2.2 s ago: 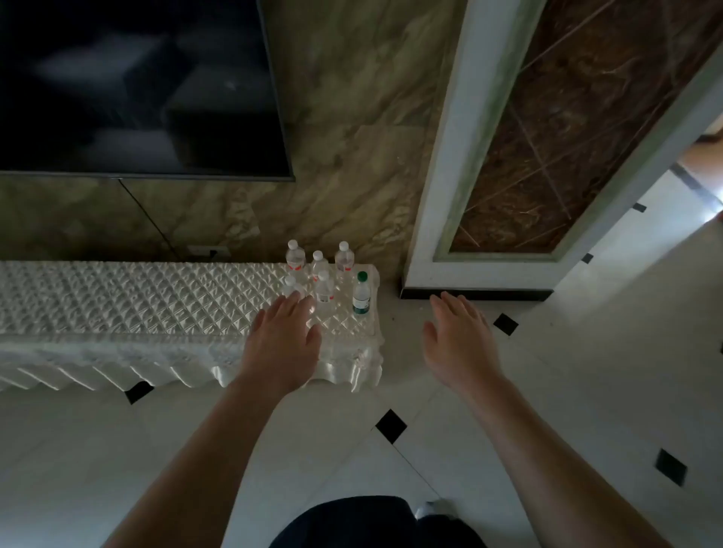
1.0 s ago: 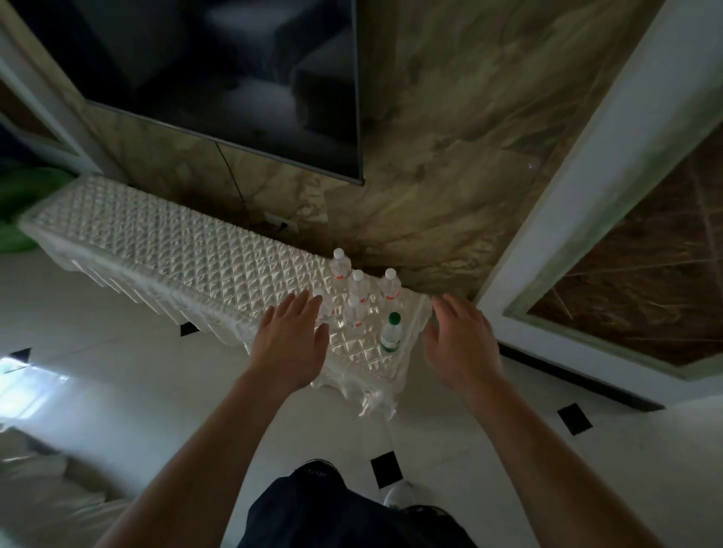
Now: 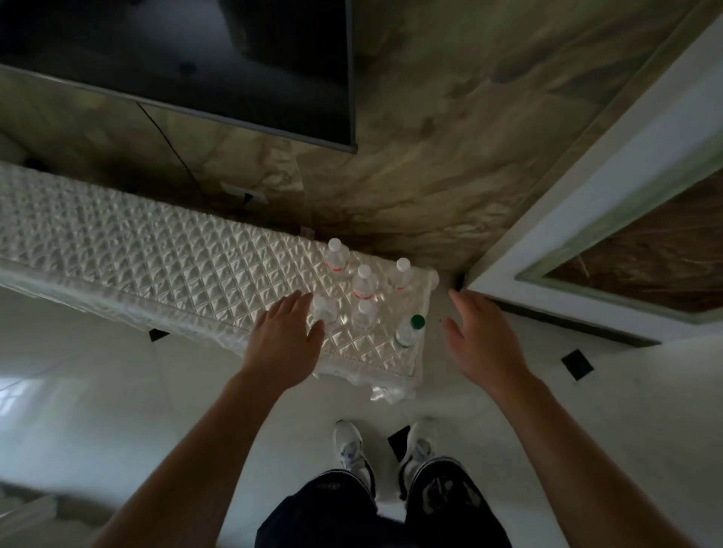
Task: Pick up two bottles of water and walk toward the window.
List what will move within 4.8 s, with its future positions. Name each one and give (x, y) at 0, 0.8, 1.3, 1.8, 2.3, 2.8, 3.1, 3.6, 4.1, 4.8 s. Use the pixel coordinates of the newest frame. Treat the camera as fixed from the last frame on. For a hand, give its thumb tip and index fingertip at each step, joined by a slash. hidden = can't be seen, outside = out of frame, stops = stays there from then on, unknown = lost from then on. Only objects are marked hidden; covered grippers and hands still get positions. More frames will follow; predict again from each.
clear water bottle with white cap: (324, 312) (324, 312) (325, 310) (323, 306) (319, 298) (303, 273) (282, 266) (218, 301) outside outside
clear water bottle with green cap: (409, 332) (409, 332) (411, 330) (409, 325) (414, 302) (414, 265) (400, 247) (367, 218) (165, 317) outside
left hand: (321, 318)/(308, 289) (332, 321)/(310, 291) (336, 322)/(321, 296) (334, 318)/(322, 297) (334, 311)/(313, 280) (326, 292)/(291, 241) (317, 290)/(264, 232) (284, 314)/(174, 237) (78, 476)/outside outside
right hand: (447, 316)/(454, 286) (409, 328)/(423, 298) (400, 340)/(411, 312) (399, 336)/(409, 310) (402, 319)/(413, 285) (394, 292)/(411, 251) (384, 281)/(400, 226) (356, 274)/(349, 170) (173, 387)/(113, 274) outside

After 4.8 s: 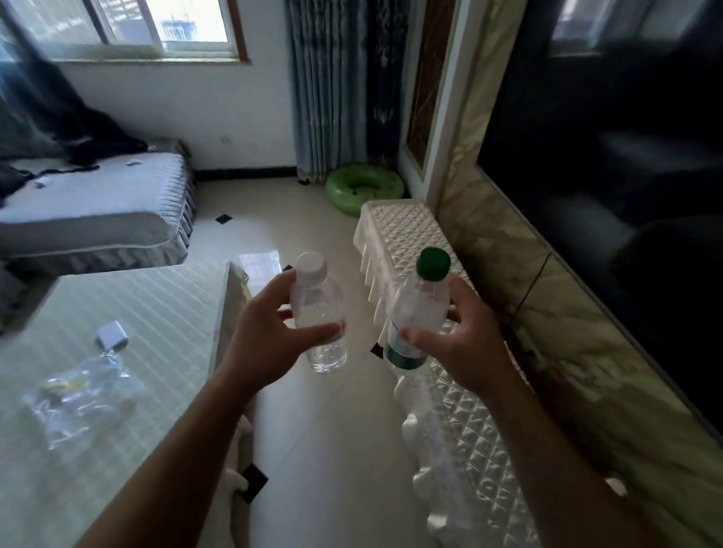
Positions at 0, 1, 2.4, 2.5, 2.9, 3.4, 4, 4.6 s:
clear water bottle with white cap: (319, 314) (325, 188) (288, 97) (287, 91) (271, 79) (253, 62) (254, 48) (247, 48)
clear water bottle with green cap: (417, 311) (382, 176) (320, 90) (319, 86) (302, 79) (279, 62) (273, 49) (264, 48)
left hand: (340, 332)/(320, 278) (338, 200)/(323, 173) (296, 100)/(286, 90) (296, 94)/(285, 85) (278, 82)/(269, 73) (259, 63)/(252, 58) (260, 51)/(253, 45) (252, 50)/(247, 45)
right hand: (403, 332)/(416, 284) (374, 186)/(380, 166) (316, 95)/(320, 86) (314, 91)/(318, 82) (298, 83)/(301, 77) (276, 66)/(279, 61) (270, 53)/(272, 48) (262, 53)/(264, 47)

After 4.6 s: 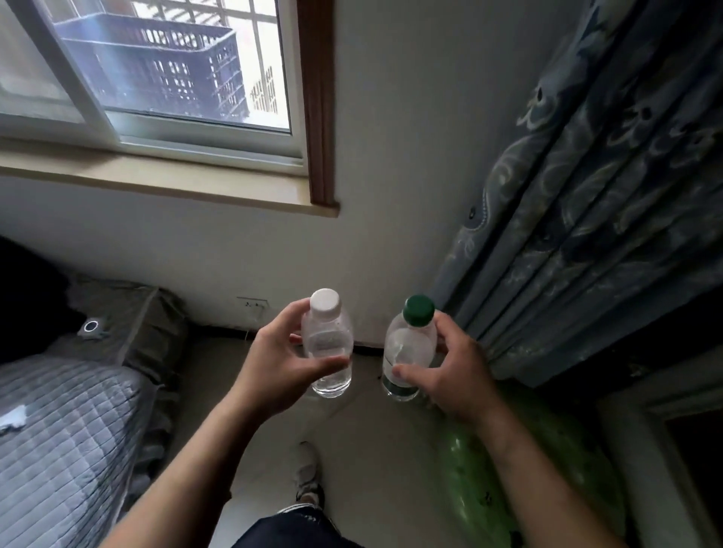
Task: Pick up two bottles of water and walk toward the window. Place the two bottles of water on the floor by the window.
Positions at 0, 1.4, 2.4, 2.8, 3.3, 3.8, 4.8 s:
clear water bottle with white cap: (328, 343) (338, 331) (344, 359) stops
clear water bottle with green cap: (409, 348) (366, 335) (365, 363) stops
left hand: (349, 362)/(330, 306) (343, 342)/(340, 323) (346, 369)/(345, 352) (346, 372)/(345, 355) (346, 371)/(345, 352) (349, 360)/(343, 339) (339, 266)/(336, 258)
right hand: (392, 370)/(407, 319) (358, 334)/(365, 328) (358, 364)/(364, 354) (358, 368)/(363, 358) (356, 369)/(362, 357) (360, 365)/(374, 351) (374, 283)/(384, 269)

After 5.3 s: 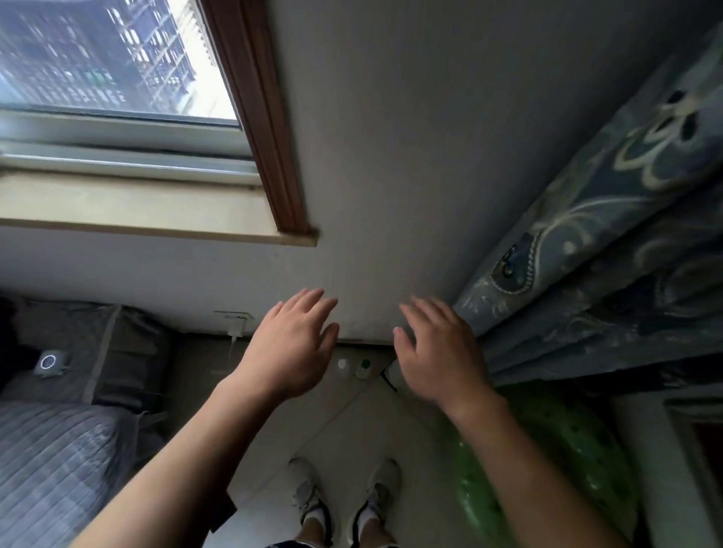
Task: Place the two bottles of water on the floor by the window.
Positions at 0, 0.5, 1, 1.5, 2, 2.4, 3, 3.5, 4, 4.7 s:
left hand: (336, 321)/(335, 291) (342, 324)/(346, 291) (335, 354)/(353, 319) (380, 450)/(409, 407) outside outside unknown
right hand: (398, 326)/(404, 302) (430, 340)/(433, 309) (420, 390)/(437, 357) (478, 538)/(507, 495) outside unknown

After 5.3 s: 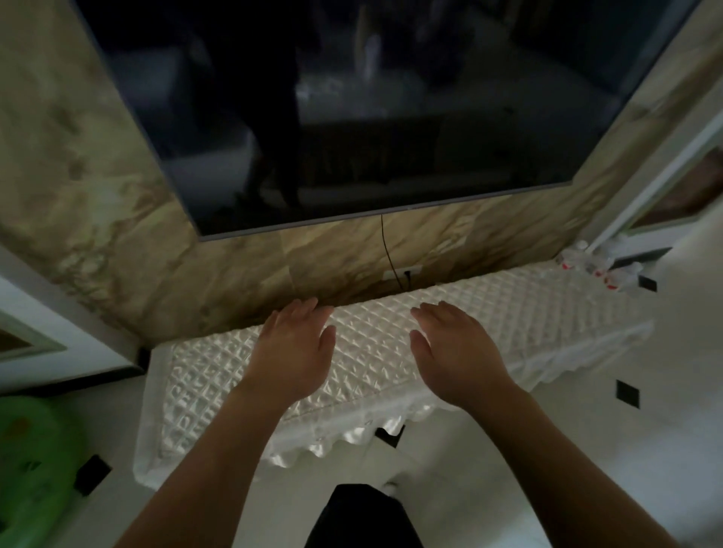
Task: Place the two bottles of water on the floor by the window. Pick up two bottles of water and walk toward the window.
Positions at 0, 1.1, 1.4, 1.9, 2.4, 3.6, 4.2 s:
left hand: (331, 327)/(328, 311) (596, 262)/(564, 252) (654, 254)/(618, 245) (680, 213)/(646, 208) (695, 182)/(665, 180) (719, 186)/(693, 181) (639, 226)/(614, 217)
right hand: (415, 331)/(413, 310) (660, 261)/(630, 258) (715, 252)/(683, 251) outside/(704, 213) outside/(722, 187) outside (679, 231)/(659, 222)

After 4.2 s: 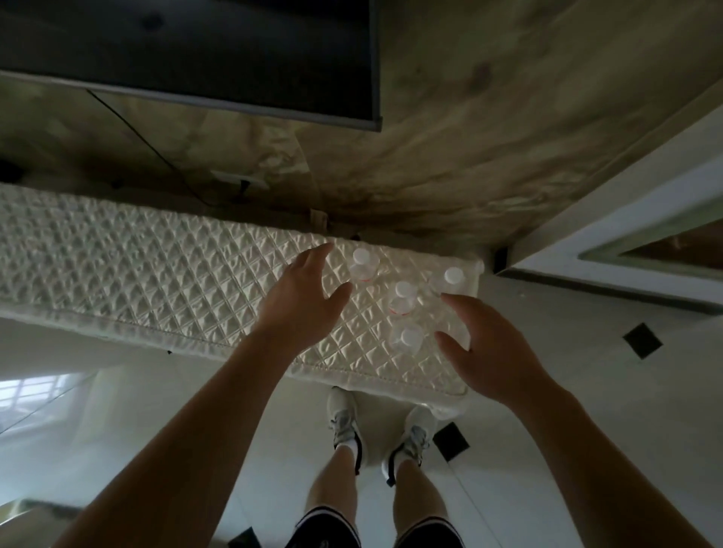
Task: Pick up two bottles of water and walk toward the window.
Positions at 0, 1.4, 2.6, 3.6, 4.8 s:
clear water bottle with white cap: (361, 266) (362, 261) (287, 288) hidden hidden
left hand: (350, 281)/(330, 238) (378, 270)/(351, 251) (318, 328)/(281, 238) unknown
right hand: (436, 331)/(441, 289) (399, 355)/(407, 319) (401, 384)/(433, 296) unknown

